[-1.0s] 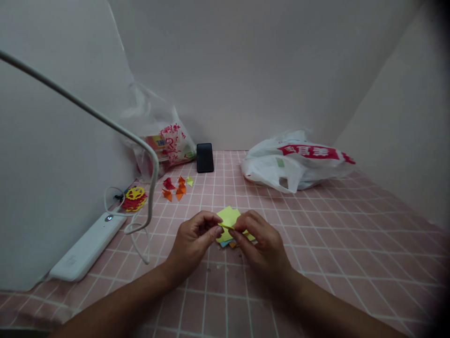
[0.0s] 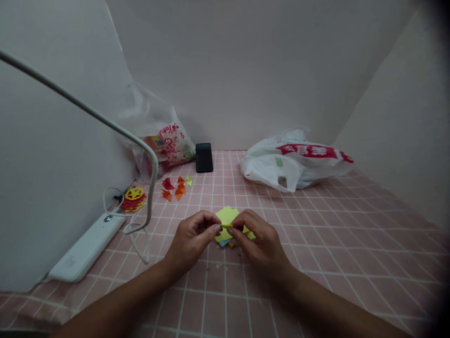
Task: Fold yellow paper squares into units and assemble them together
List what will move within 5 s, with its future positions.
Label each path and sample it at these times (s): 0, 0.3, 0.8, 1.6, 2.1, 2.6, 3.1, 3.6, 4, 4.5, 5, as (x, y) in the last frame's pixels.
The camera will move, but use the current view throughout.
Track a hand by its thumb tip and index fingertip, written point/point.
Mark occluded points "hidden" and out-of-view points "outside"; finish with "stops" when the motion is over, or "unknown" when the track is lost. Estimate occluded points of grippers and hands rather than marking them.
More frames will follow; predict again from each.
left hand: (221, 226)/(221, 226) (220, 223)/(221, 228) (223, 226)/(222, 230) (218, 219)/(216, 223) (221, 222)/(221, 222) (221, 227)/(221, 232) (223, 229)/(220, 237) (224, 233)/(220, 241) (222, 226)/(219, 235) (220, 226)/(216, 233) (224, 228)/(219, 237)
right hand: (231, 226)/(235, 236) (231, 227)/(235, 237) (233, 226)/(236, 237) (233, 225)/(236, 233) (233, 225)/(237, 232) (230, 228)/(236, 236) (227, 229)/(235, 239) stops

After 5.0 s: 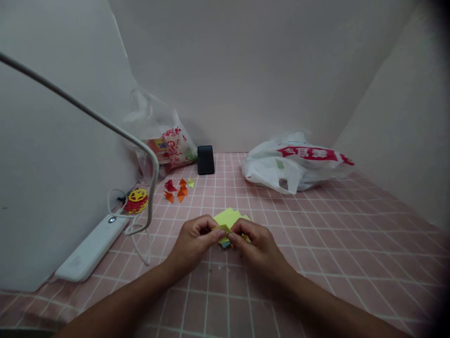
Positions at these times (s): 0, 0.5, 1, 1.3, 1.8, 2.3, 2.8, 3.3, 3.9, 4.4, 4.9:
small folded yellow paper: (225, 231) (227, 230) (227, 226) (228, 224) (226, 227) (228, 223) (225, 225) (222, 222) (227, 229) stops
left hand: (226, 230)/(222, 238) (228, 233)/(226, 234) (226, 229)/(222, 231) (220, 222)/(218, 224) (224, 227)/(223, 234) (225, 231)/(218, 226) (221, 226)/(219, 225) (222, 222)/(220, 226) (226, 227)/(221, 229) (229, 237)/(227, 230) (228, 234)/(225, 231)
right hand: (229, 234)/(234, 245) (231, 228)/(235, 235) (229, 229)/(235, 236) (231, 227)/(238, 234) (227, 232)/(233, 238) (230, 227)/(237, 234) (234, 224)/(233, 236) (230, 228)/(229, 235) (227, 232)/(228, 233) (228, 229)/(234, 234) (227, 233)/(231, 232)

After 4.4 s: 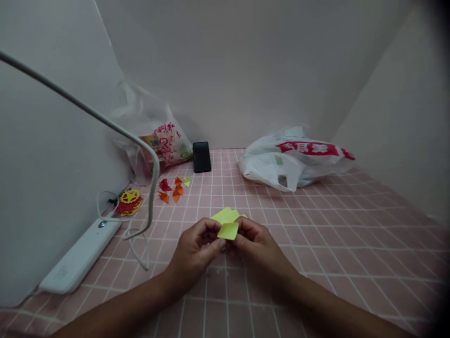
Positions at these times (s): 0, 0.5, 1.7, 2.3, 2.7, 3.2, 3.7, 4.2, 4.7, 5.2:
left hand: (227, 239)/(224, 233) (226, 237)/(222, 233) (224, 235)/(222, 235) (221, 232)/(216, 231) (217, 235)/(219, 236) (215, 237)/(219, 235) (214, 233)/(217, 233) (211, 230)/(216, 230) (216, 230)/(214, 227) (216, 232)/(216, 230)
right hand: (225, 232)/(232, 236) (225, 236)/(229, 234) (228, 238)/(227, 236) (233, 226)/(229, 223) (225, 234)/(225, 230) (228, 233)/(228, 241) unknown

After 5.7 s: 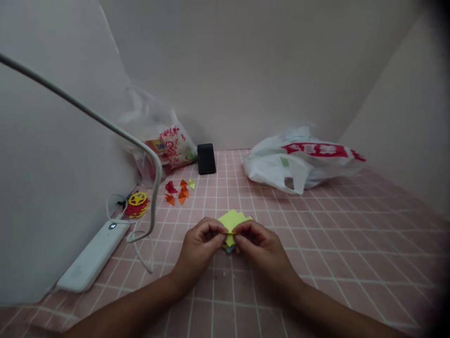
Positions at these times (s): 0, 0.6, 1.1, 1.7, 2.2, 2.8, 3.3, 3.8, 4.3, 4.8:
right hand: (233, 236)/(234, 235) (236, 238)/(237, 237) (235, 239)/(238, 239) (234, 239)/(237, 240) (234, 239)/(235, 242) (238, 234)/(241, 229) (237, 241)/(239, 239) (236, 239)/(238, 238) (237, 230)/(240, 226) (238, 237)/(233, 233)

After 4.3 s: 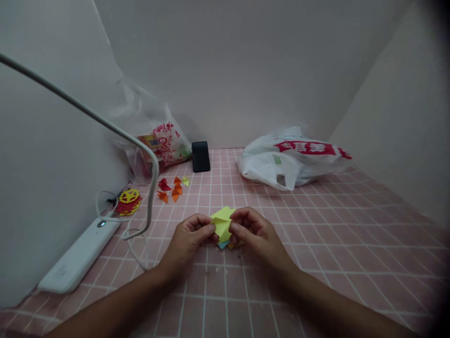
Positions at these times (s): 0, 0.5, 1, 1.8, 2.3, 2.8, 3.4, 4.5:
left hand: (219, 227)/(214, 226) (217, 223)/(213, 224) (219, 226)/(216, 227) (223, 233)/(221, 230) (222, 234)/(221, 231) (224, 236)/(223, 233) (224, 237)/(225, 231) (219, 231)/(217, 222)
right hand: (229, 225)/(232, 221) (230, 232)/(225, 228) (228, 233)/(222, 235) (229, 234)/(224, 239) (226, 236)/(223, 241) (228, 236)/(224, 238) (229, 235)/(226, 238) (229, 233)/(230, 233)

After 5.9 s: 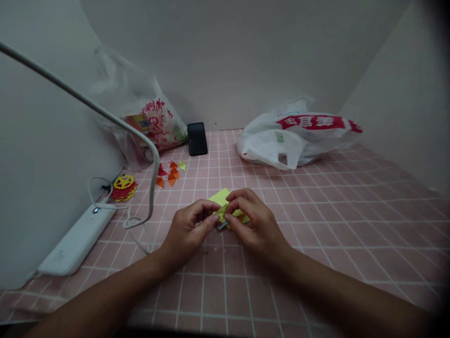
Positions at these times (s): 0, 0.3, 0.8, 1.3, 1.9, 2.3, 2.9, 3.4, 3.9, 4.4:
small folded yellow paper: (221, 212) (222, 212) (220, 212) (217, 210) stops
left hand: (220, 218)/(221, 212) (220, 218)/(222, 213) (222, 220)/(220, 213) (219, 217)/(216, 212) (219, 216)/(215, 210) (218, 212)/(213, 208) (217, 210)/(213, 208) (218, 211)/(215, 210) (217, 207)/(211, 207) (218, 212)/(212, 209)
right hand: (230, 214)/(230, 220) (229, 214)/(230, 221) (228, 215)/(230, 222) (230, 211)/(230, 215) (227, 213)/(228, 216) (229, 210)/(230, 214) (228, 213)/(228, 215) (227, 215)/(227, 215) (228, 210)/(230, 209) (223, 213)/(227, 213)

